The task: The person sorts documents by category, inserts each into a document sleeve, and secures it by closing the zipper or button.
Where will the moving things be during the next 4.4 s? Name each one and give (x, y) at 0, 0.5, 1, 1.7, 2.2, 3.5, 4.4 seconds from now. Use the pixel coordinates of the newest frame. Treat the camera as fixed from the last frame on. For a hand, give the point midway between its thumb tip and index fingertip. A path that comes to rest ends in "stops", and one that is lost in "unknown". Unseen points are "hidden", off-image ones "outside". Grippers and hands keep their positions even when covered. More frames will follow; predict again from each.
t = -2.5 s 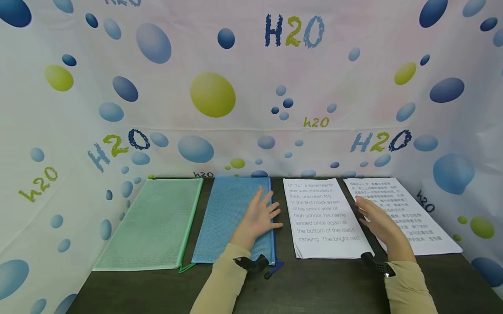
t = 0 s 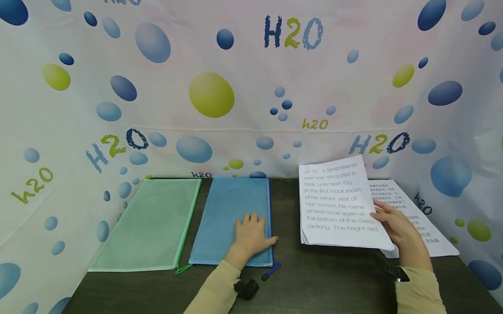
white paper stack with English text: hidden (337, 209) (331, 213) (323, 219) (315, 215) (309, 213) (305, 213)

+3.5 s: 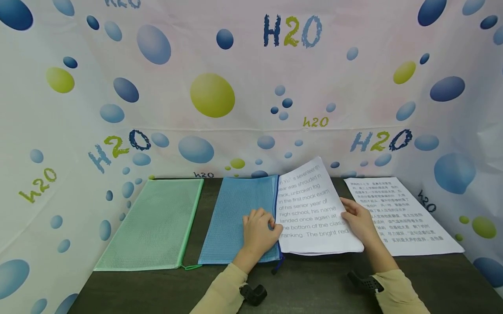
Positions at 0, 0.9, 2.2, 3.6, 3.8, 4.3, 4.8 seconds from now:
white paper stack with English text: (311, 211) (307, 211) (284, 212) (273, 212) (267, 213) (257, 215) (254, 215)
right hand: (342, 205) (337, 205) (313, 209) (301, 206) (295, 207) (287, 209) (282, 211)

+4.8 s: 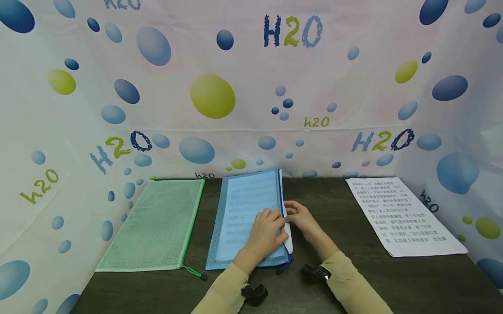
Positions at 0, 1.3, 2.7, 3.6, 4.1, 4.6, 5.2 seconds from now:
white paper stack with English text: (255, 215) (248, 215) (244, 215) (245, 216) stops
left hand: (282, 231) (276, 225) (273, 220) (280, 217) (275, 237) (280, 256) (280, 253)
right hand: (283, 211) (284, 215) (288, 244) (290, 249) stops

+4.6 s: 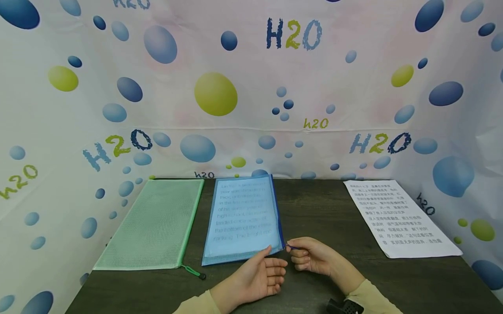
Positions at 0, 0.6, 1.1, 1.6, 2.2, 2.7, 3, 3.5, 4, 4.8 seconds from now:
right hand: (289, 248) (290, 247) (288, 240) (284, 229) (283, 218) (282, 209) (280, 203) (277, 193) (276, 185) (275, 178)

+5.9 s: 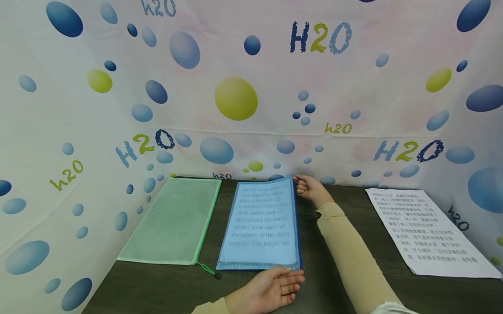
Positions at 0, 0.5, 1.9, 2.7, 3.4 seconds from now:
left hand: (298, 272) (297, 271) (259, 237) (210, 220) (204, 229)
right hand: (295, 177) (296, 179) (327, 193) (395, 210) (458, 227)

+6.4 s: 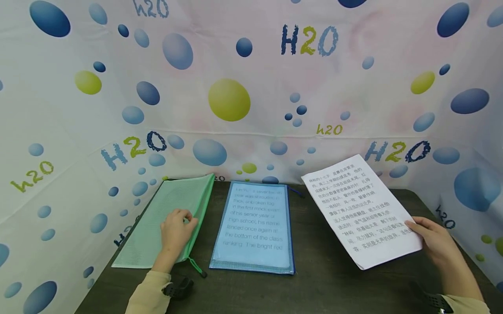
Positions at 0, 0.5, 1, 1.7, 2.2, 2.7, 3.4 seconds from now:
white paper stack with Chinese text: hidden hidden (316, 210) (278, 217) (258, 216) (247, 214) (241, 209)

